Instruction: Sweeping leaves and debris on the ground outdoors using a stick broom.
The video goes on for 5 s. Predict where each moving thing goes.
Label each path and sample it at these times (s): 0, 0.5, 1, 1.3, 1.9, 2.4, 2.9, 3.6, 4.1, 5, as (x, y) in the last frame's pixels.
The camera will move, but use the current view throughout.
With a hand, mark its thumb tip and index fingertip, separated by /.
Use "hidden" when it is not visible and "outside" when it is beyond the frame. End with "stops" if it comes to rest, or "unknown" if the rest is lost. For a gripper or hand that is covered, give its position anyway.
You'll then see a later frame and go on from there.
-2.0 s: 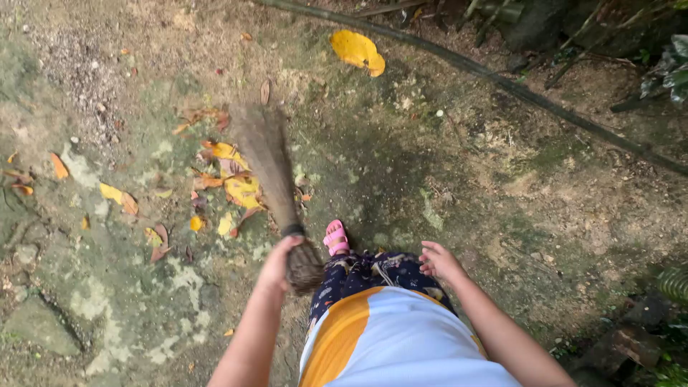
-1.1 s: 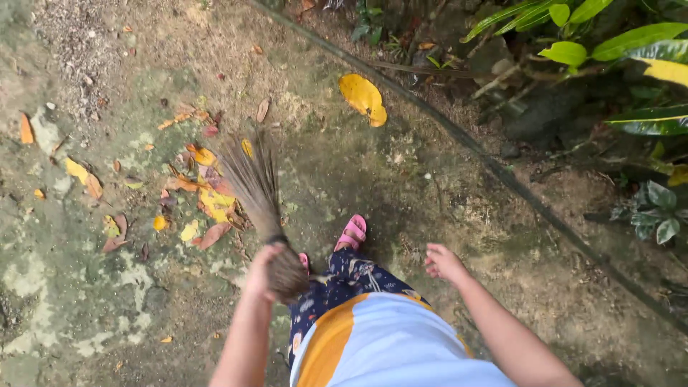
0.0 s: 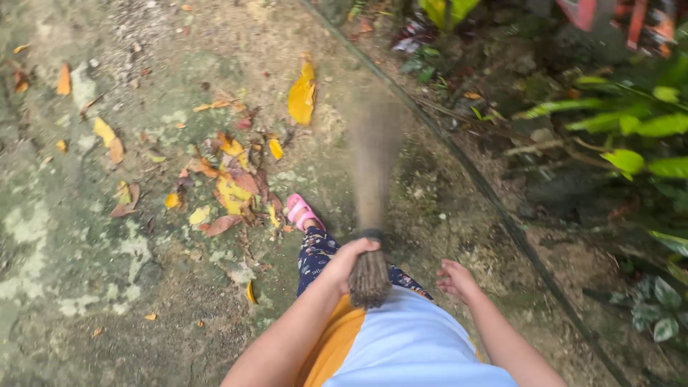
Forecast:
stick broom: (371, 210) (208, 169) (294, 102) (235, 133) (263, 145) (203, 134) (334, 51) (364, 31) (364, 30) outside
large yellow leaf: (302, 97) (302, 97) (302, 97) (193, 66) (117, 119) stops
left hand: (372, 240)/(380, 246) (221, 183)/(233, 185) (291, 127)/(304, 133) (257, 141)/(262, 147) (249, 147)/(260, 154) (223, 168)/(245, 168) (257, 191)/(258, 184) (271, 177)/(262, 171) (269, 184)/(259, 178) (269, 186)/(260, 185)
right hand: (443, 263)/(441, 258) (407, 218)/(407, 214) (383, 184)/(382, 179) (393, 200)/(393, 194) (368, 182)/(368, 176) (292, 167)/(290, 167) (352, 124)/(364, 83) (373, 71)/(393, 64) (366, 70)/(382, 67) (318, 22)/(340, 22)

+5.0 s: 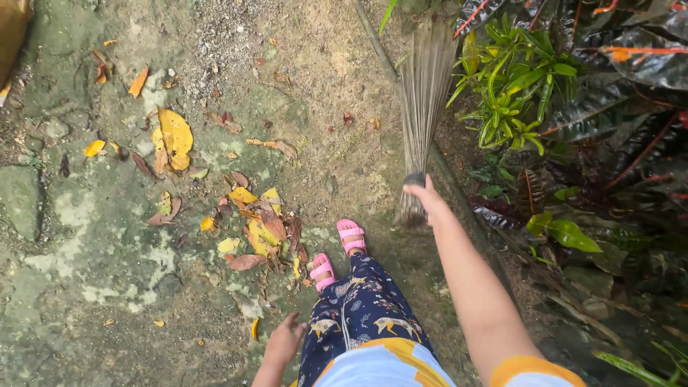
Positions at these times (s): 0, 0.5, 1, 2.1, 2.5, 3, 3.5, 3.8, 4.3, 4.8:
stick broom: (419, 134) (422, 212) (394, 195) (403, 220) (392, 230) (368, 213) (345, 247) (358, 213) (333, 201) (315, 171)
left hand: (305, 323)/(296, 309) (314, 300)/(305, 287) (314, 310)/(307, 294) (306, 316)/(298, 300) (300, 323)/(292, 308) (290, 341)/(284, 325) (285, 351)/(277, 334) (290, 342)/(283, 328) (297, 346)/(288, 333) (305, 353)/(296, 344)
right hand: (403, 190)/(424, 175) (432, 296)/(450, 258) (402, 287)/(420, 247) (396, 271)/(405, 252) (392, 320)/(408, 278) (391, 303)/(406, 256) (353, 300)/(364, 265) (403, 279)/(398, 235) (382, 232)/(372, 204) (320, 206)/(327, 194)

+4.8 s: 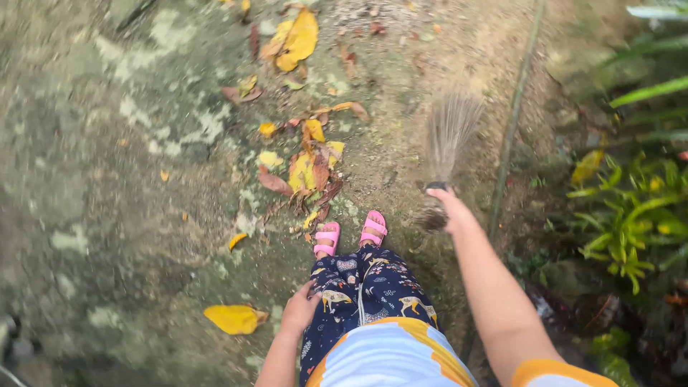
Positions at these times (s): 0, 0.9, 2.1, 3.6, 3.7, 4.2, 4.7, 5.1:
stick broom: (444, 161) outside (266, 382) (272, 256) (226, 300) (178, 322) (256, 192) (274, 229)
pile of fallen leaves: (307, 167) (307, 167) (307, 167) (307, 167) (307, 167) (307, 167) (181, 115) (217, 98)
left hand: (321, 293)/(313, 281) outside outside (299, 357)/(290, 350) (278, 354)/(271, 346) (217, 380)/(212, 372) (217, 323)/(215, 312) (266, 324)/(259, 319)
right hand: (428, 191)/(433, 186) outside (284, 374)/(295, 378) (293, 261)/(304, 267) (247, 305)/(259, 303) (187, 314)/(200, 318) (273, 232)/(290, 208) (305, 211)/(311, 222)

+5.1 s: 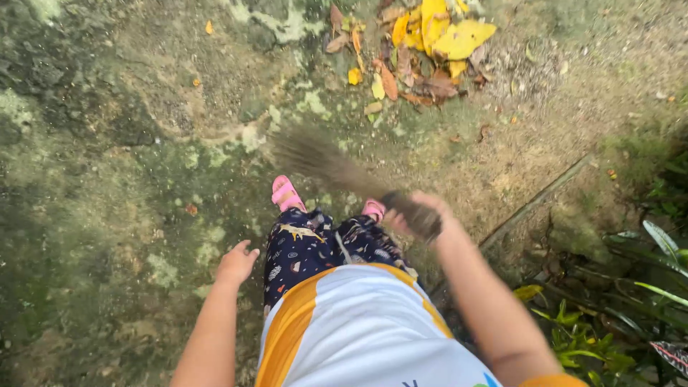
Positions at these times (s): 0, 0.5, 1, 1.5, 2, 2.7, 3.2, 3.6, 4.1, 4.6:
stick broom: (360, 185) (460, 175) (514, 170) (357, 91) (154, 65) (320, 87) (465, 86) (361, 50) (499, 59) (448, 115)
pile of fallen leaves: (430, 45) (491, 53) (436, 37) (436, 37) (436, 37) (436, 37) outside outside outside (471, 40)
left hand: (258, 251)/(248, 241) (329, 258)/(318, 245) (339, 238)/(328, 226) (383, 126)/(398, 136) (202, 68)/(204, 81) (342, 132)/(310, 124) (485, 113)/(453, 114) (382, 75)/(356, 76) (490, 107)/(472, 100) (468, 135)/(455, 137)
right hand: (413, 195)/(392, 204) (479, 222)/(478, 200) (548, 189)/(524, 196) (390, 124)/(381, 108) (379, 65)/(369, 63) (462, 78)/(444, 76) (542, 104)/(524, 101) (528, 119)/(510, 115) (539, 123)/(521, 118) (516, 121)/(497, 117)

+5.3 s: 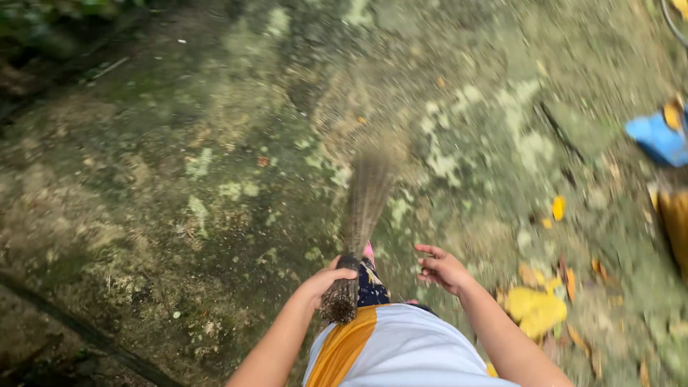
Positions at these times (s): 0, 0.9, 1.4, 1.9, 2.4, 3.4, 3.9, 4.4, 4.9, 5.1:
stick broom: (357, 236) (265, 115) (365, 57) outside outside outside outside outside outside outside
left hand: (356, 275)/(358, 258) (259, 134)/(273, 142) (373, 63)/(377, 70) outside outside outside outside outside outside outside
right hand: (422, 259)/(416, 245) (378, 115)/(372, 114) (420, 60)/(410, 63) (480, 59)/(472, 62) (498, 35)/(490, 37) (613, 100)/(602, 99) (680, 44)/(666, 44) outside outside outside

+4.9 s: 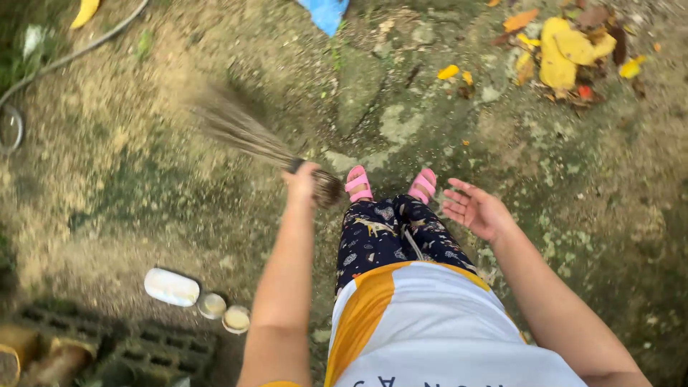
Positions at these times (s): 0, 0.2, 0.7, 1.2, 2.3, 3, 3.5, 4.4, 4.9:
stick broom: (274, 153) (372, 163) (402, 137) (590, 102) (614, 140) (671, 200) (683, 16) outside outside
left hand: (316, 165)/(287, 168) (392, 194)/(381, 185) (397, 170)/(377, 157) (419, 213)/(399, 195) (424, 167)/(408, 153) (477, 97)/(469, 82) outside (497, 56)/(475, 46) (542, 57)/(515, 51)
right hand: (465, 186)/(449, 181) (461, 192)/(441, 191) (418, 163)/(397, 173) (612, 127)/(586, 129) (660, 167)/(606, 169) (671, 221)/(634, 210) outside/(684, 10) outside outside

